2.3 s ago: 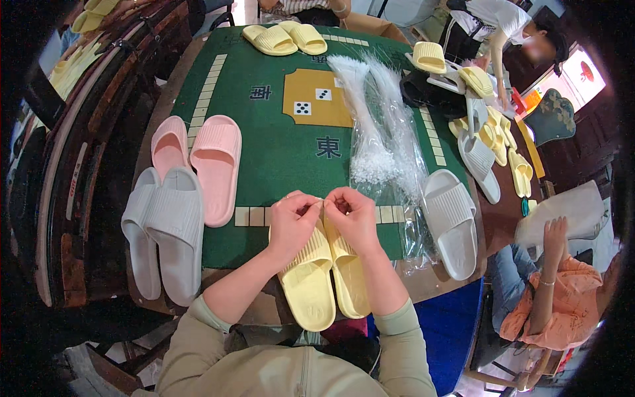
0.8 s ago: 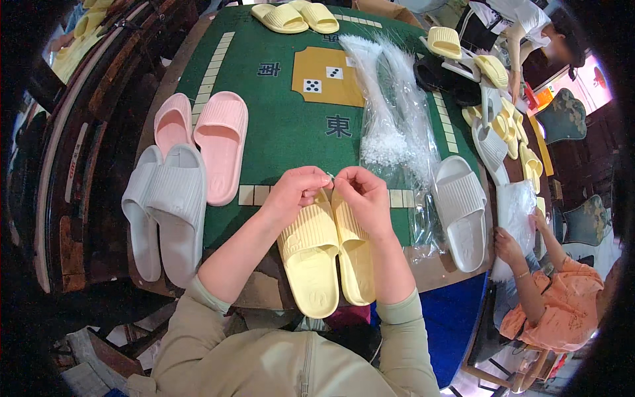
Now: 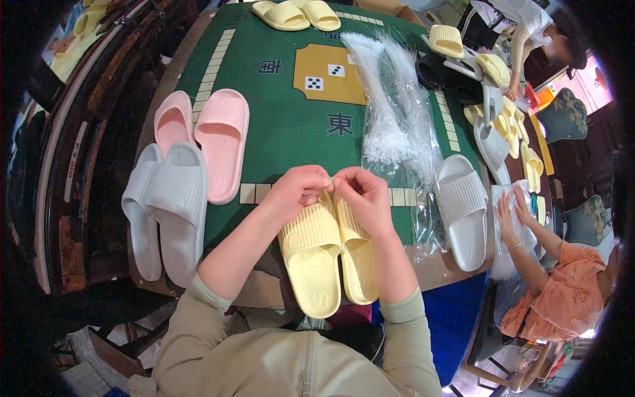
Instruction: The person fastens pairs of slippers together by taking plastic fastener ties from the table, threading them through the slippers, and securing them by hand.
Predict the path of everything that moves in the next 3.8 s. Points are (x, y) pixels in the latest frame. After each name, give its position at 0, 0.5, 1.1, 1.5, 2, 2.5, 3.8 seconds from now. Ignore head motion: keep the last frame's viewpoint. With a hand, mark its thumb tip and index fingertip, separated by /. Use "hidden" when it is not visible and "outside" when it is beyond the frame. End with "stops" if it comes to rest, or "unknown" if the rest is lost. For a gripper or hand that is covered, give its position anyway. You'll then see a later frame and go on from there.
yellow slipper: (312, 258) (312, 258) (312, 258) (312, 258) (309, 242) (296, 220) (138, 151)
yellow slipper: (358, 253) (358, 253) (358, 253) (358, 253) (358, 253) (345, 243) (185, 166)
thin plastic fastener tie: (331, 179) (333, 174) (338, 172) (345, 172) (367, 164) (364, 164) hidden
left hand: (327, 180)/(324, 182) (329, 177)/(329, 182) (329, 172)/(333, 177) (337, 173)/(336, 176) (344, 261)/(329, 227) (332, 227)/(320, 201) (160, 185)/(137, 140)
right hand: (336, 182)/(336, 181) (340, 180)/(337, 178) (349, 177)/(357, 174) (355, 183)/(362, 179) (377, 162)/(381, 159) (374, 162)/(376, 158) (466, 220)/(481, 219)

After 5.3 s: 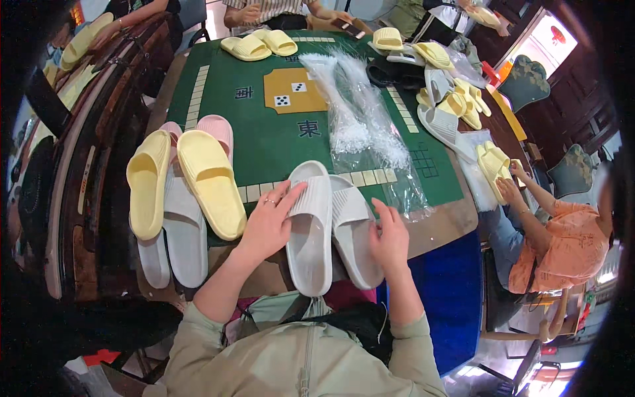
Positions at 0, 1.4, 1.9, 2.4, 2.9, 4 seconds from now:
gray slipper: (310, 228) (296, 240) (288, 246) stops
gray slipper: (355, 231) (337, 231) stops
thin plastic fastener tie: hidden hidden hidden (331, 184) (310, 170) (311, 166)
left hand: (296, 220)/(299, 185) (286, 219)/(287, 187) (305, 232)/(292, 189) (318, 185)/(314, 184) (294, 159)/(298, 159) (307, 169)/(306, 167)
right hand: (372, 225)/(376, 200) outside (343, 247)/(340, 240) (349, 182)/(349, 180) (320, 181)/(323, 179) (317, 168)/(319, 169)

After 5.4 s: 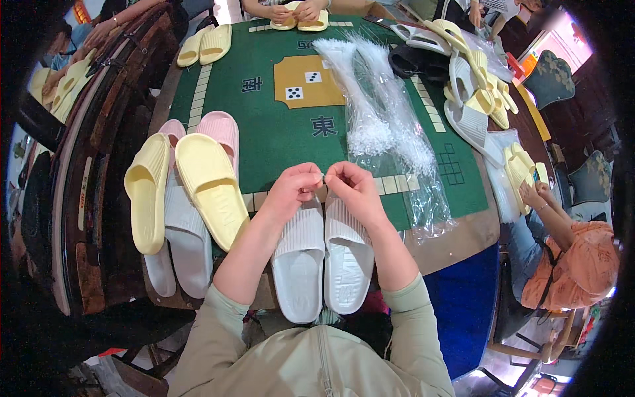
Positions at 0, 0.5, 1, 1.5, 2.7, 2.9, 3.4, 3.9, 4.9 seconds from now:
gray slipper: (299, 258) (299, 258) (299, 258) (299, 258) (299, 258) (299, 258) (299, 258) (298, 250) (139, 159)
gray slipper: (348, 251) (348, 251) (348, 251) (348, 251) (348, 251) (348, 251) (348, 251) (348, 251) (196, 163)
thin plastic fastener tie: (323, 178) (324, 178) (323, 177) (324, 177) (326, 166) (322, 167) (329, 167) (336, 160) (336, 151)
left hand: (317, 175)/(314, 179) (318, 176)/(314, 182) (316, 174)/(313, 180) (317, 175)/(314, 181) (322, 170)/(323, 174) (312, 164)/(314, 166) (319, 166)/(319, 170) (328, 270)/(313, 233) (167, 157)/(157, 136)
right hand: (328, 178)/(329, 180) (327, 179)/(326, 180) (326, 177)/(327, 179) (326, 178)/(327, 180) (334, 175)/(345, 170) (334, 176)/(343, 171) (343, 172)/(350, 168) (349, 167)/(355, 163) (342, 155)/(341, 159)

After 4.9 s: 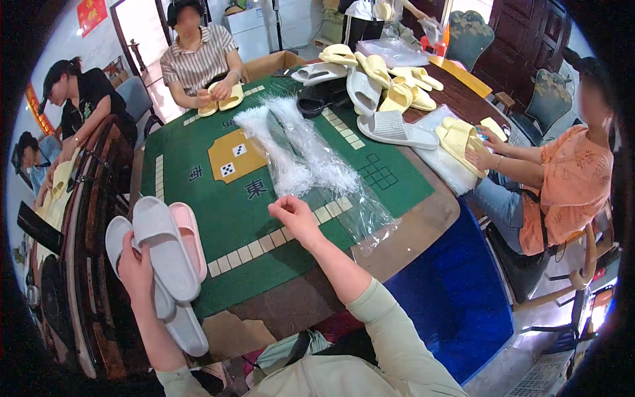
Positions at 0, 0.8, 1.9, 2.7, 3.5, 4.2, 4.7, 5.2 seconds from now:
gray slipper: (124, 253) (130, 275) stops
yellow slipper: (457, 147) (457, 147) (457, 147) (382, 195) (237, 289) (245, 280) (252, 286) (252, 286)
yellow slipper: (468, 135) (468, 135) (414, 164) (393, 153) (260, 269) stops
thin plastic fastener tie: hidden hidden hidden hidden hidden (286, 267) (238, 252) (243, 254)
left hand: (144, 247)/(132, 233) (242, 275)/(229, 250) (284, 279)/(278, 263) (287, 277)/(279, 261) (252, 269)/(240, 251) (290, 286)/(279, 268) (235, 253)/(241, 246) (234, 254)/(239, 251)
right hand: (272, 207)/(274, 210) (331, 146)/(338, 142) (436, 173)/(434, 146) (411, 170)/(425, 135) (296, 240)/(297, 228) (291, 269)/(297, 267) (240, 255)/(238, 248) (249, 255)/(250, 253)

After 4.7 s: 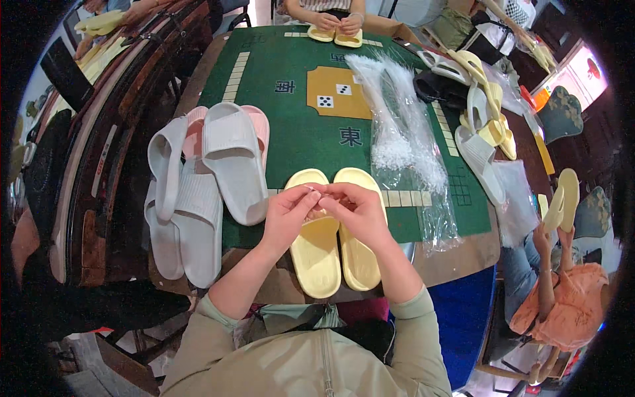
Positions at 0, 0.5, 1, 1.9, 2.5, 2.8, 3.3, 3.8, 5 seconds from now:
thin plastic fastener tie: (319, 195) (323, 198) (324, 201) (324, 200) (326, 201) (324, 205) (326, 206) (324, 207) (329, 204)
left hand: (316, 194)/(323, 188) (312, 194)/(318, 192) (317, 202)/(320, 202) (316, 202)/(318, 204) (319, 203)/(320, 206) (318, 205)/(317, 212) (320, 205)/(317, 213) (320, 207)/(321, 214) (324, 207)/(325, 210)
right hand: (323, 200)/(323, 191) (330, 203)/(331, 201) (330, 203)/(332, 204) (330, 202)/(331, 203) (331, 202)/(332, 203) (328, 207)/(330, 205) (328, 208)/(330, 209) (327, 210)/(330, 210) (341, 206)/(352, 201)

